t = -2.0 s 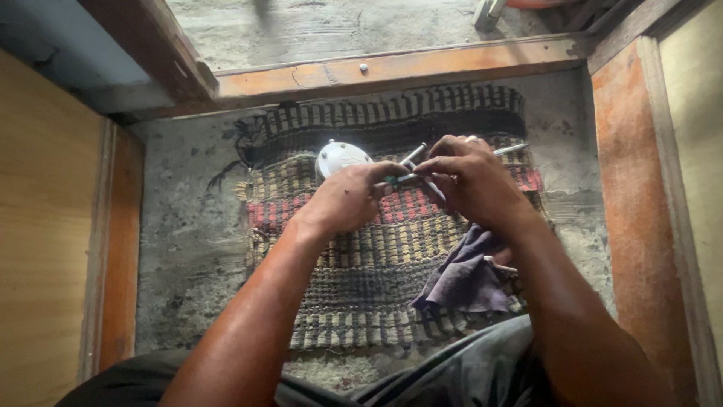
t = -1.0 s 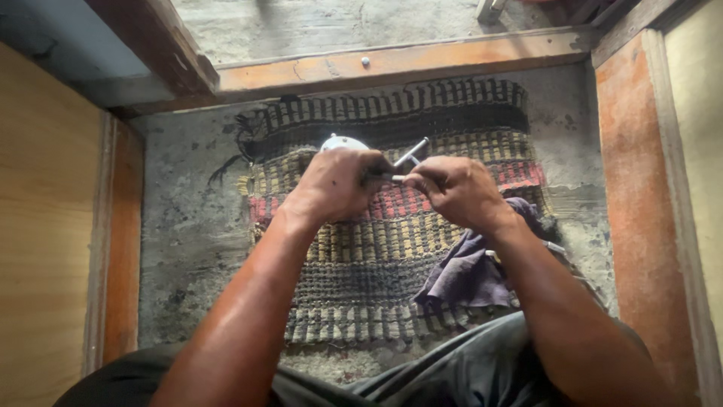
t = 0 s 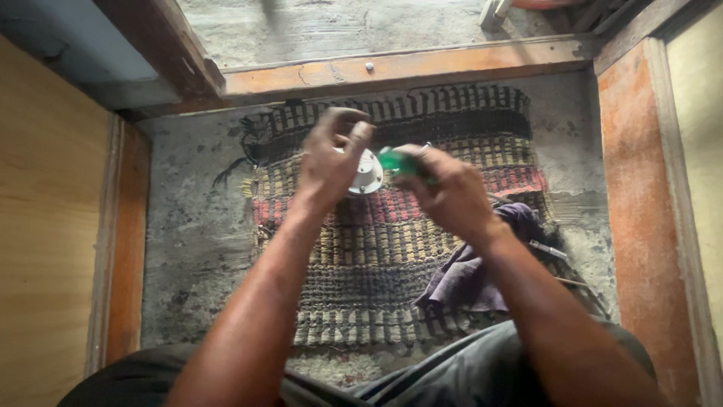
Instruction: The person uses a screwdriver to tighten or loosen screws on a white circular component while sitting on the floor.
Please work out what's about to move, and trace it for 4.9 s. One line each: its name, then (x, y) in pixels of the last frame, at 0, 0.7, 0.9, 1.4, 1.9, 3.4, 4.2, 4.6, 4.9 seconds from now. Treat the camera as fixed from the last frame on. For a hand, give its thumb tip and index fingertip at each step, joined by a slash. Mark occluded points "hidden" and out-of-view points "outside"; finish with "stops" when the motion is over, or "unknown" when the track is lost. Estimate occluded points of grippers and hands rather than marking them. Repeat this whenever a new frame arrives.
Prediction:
green-handled screwdriver: (404, 163) (481, 133) (486, 127) (464, 148) (451, 156) (454, 175) (452, 170) (453, 166) (445, 167)
white circular metal component: (358, 170) (346, 152) (338, 153) (365, 188) (369, 190) (373, 197) (369, 187) stops
left hand: (367, 128)/(361, 121) (349, 146)/(322, 121) (322, 133)/(325, 135) (363, 172)/(359, 154) (373, 225)/(388, 174) (386, 225)/(387, 177) (396, 216)/(357, 156) (339, 164)/(313, 140) (279, 173)/(272, 172)
right hand: (397, 176)/(395, 159) (508, 115)/(582, 78) (522, 109)/(582, 77) (483, 125)/(533, 90) (463, 136)/(506, 100) (503, 124)/(490, 138) (513, 124)/(493, 138) (513, 110)/(487, 130) (491, 116)/(470, 125)

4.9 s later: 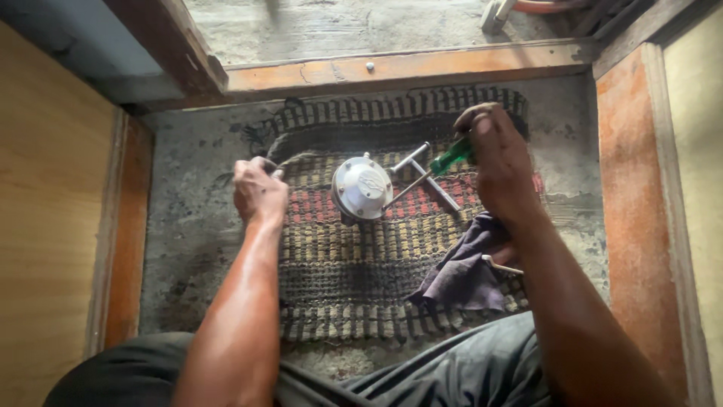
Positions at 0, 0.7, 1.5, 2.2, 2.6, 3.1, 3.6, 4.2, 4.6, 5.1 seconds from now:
green-handled screwdriver: (437, 167) (431, 174) (464, 132) (438, 143) (441, 145) (437, 148) (435, 148) (437, 149) stops
left hand: (278, 172)/(271, 171) (383, 225)/(368, 160) (365, 218)/(355, 157) (369, 222)/(358, 158) (367, 221)/(359, 158) (367, 222)/(359, 159) (366, 218)/(359, 160) stops
right hand: (481, 119)/(462, 127) (459, 164)/(459, 112) (476, 130)/(536, 80) (448, 139)/(484, 89) (452, 135)/(486, 90) (470, 114)/(478, 94) (468, 117)/(473, 95) (493, 103)/(481, 119) (496, 102)/(482, 122) (496, 107)/(478, 130)

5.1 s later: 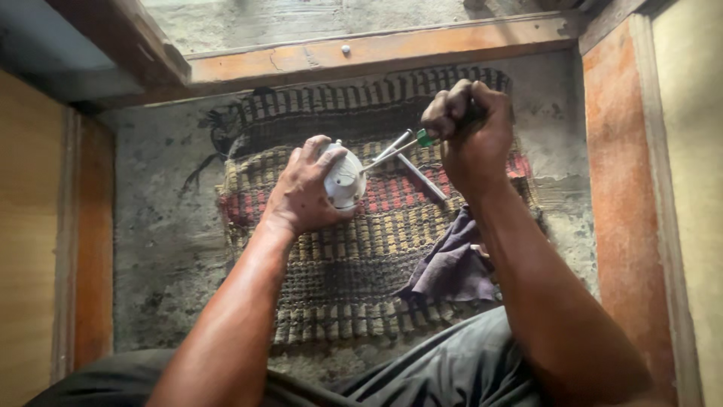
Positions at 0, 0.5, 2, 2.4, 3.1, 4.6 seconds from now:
green-handled screwdriver: (424, 138) (422, 130) (422, 139) (425, 145) (424, 167) (416, 134)
white circular metal component: (341, 177) (340, 176) (340, 176) (340, 177) (344, 201) (334, 182)
left hand: (354, 208)/(344, 149) (354, 207)/(342, 147) (350, 207)/(345, 153) (350, 210)/(348, 154) (348, 230)/(356, 174) (324, 223)/(344, 147)
right hand: (483, 86)/(465, 112) (498, 67)/(476, 79) (473, 87)/(468, 108) (471, 97)/(471, 121) (462, 126)/(451, 154) (434, 123)/(450, 69)

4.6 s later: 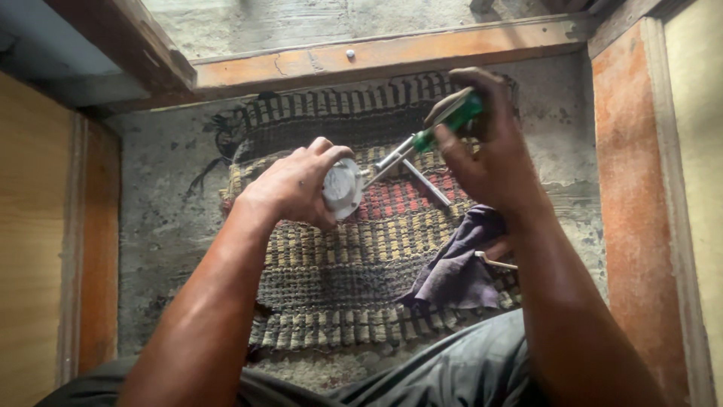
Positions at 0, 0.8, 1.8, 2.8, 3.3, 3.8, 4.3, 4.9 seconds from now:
green-handled screwdriver: (421, 141) (424, 128) (403, 140) (411, 136) (408, 134) (397, 137) (454, 104) (422, 125)
white circular metal component: (339, 188) (342, 180) (343, 184) (341, 184) (344, 181) (337, 173) (342, 182) (349, 172)
left hand: (329, 228)/(349, 152) (342, 222)/(359, 163) (352, 220)/(352, 151) (343, 218)/(358, 161) (347, 217)/(361, 160) (352, 209)/(330, 138) (331, 224)/(351, 147) (361, 210)/(367, 145)
right hand: (439, 130)/(455, 77) (441, 110)/(480, 62) (461, 88)/(431, 100) (457, 86)/(449, 78) (442, 105)/(442, 82) (416, 127)/(413, 92) (465, 93)/(525, 41) (431, 112)/(469, 65)

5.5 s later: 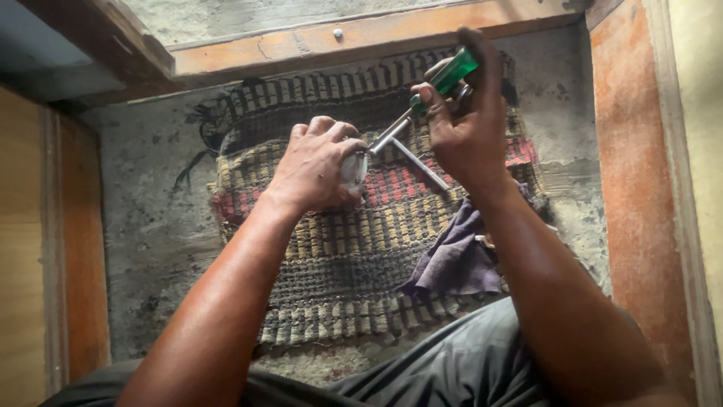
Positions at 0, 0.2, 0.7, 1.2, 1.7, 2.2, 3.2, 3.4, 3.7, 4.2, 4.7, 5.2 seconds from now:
green-handled screwdriver: (417, 105) (420, 105) (417, 105) (421, 107) (423, 117) (422, 107) (420, 93) (411, 106) (402, 110) (395, 119) (387, 133) (402, 139)
white circular metal component: (347, 167) (347, 167) (348, 168) (346, 163) (347, 162) (347, 161) (331, 174) (329, 172) stops
left hand: (356, 197)/(364, 149) (355, 200)/(364, 152) (354, 206)/(364, 150) (361, 198)/(349, 127) (355, 201)/(358, 139) (353, 200)/(360, 140) (308, 213)/(344, 138) (318, 213)/(350, 134) (326, 213)/(352, 150) (326, 213)/(351, 147) (330, 210)/(337, 128) (329, 206)/(342, 129)
right hand: (425, 90)/(464, 39) (429, 88)/(469, 38) (424, 87)/(463, 38) (474, 54)/(459, 45) (487, 54)/(466, 87) (480, 52)/(475, 39) (443, 79)/(468, 27) (430, 93)/(449, 39) (421, 96)/(438, 46) (402, 105)/(428, 65) (428, 95)/(407, 109) (452, 98)/(448, 132)

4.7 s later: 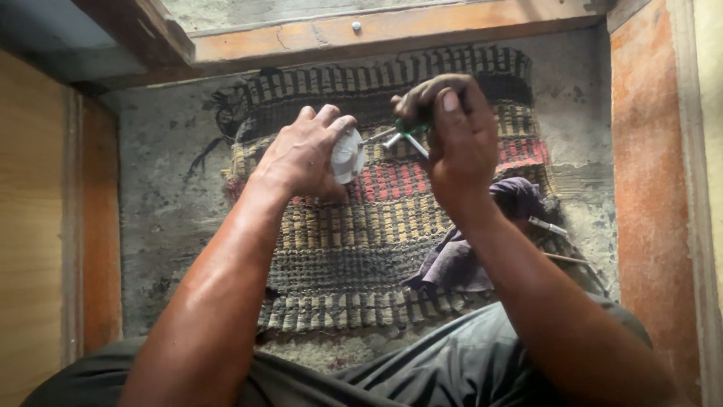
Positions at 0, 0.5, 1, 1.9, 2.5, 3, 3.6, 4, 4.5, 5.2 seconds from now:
green-handled screwdriver: (406, 125) (420, 132) (412, 117) (421, 97) (420, 104) (417, 111) (410, 126) (415, 127) (404, 117) (404, 102)
left hand: (341, 202)/(352, 121) (340, 198)/(357, 122) (335, 193)/(353, 121) (320, 207)/(354, 127) (336, 207)/(368, 146) (336, 207)/(367, 145) (341, 207)/(354, 128) (338, 205)/(355, 129) (339, 205)/(356, 128) (356, 204)/(329, 113)
right hand: (449, 89)/(426, 102) (472, 93)/(465, 128) (458, 78)/(445, 76) (445, 87)/(467, 34) (442, 89)/(466, 36) (421, 100)/(455, 56) (473, 76)/(446, 103) (475, 74)/(459, 82) (439, 88)/(436, 67) (409, 107)/(429, 58)

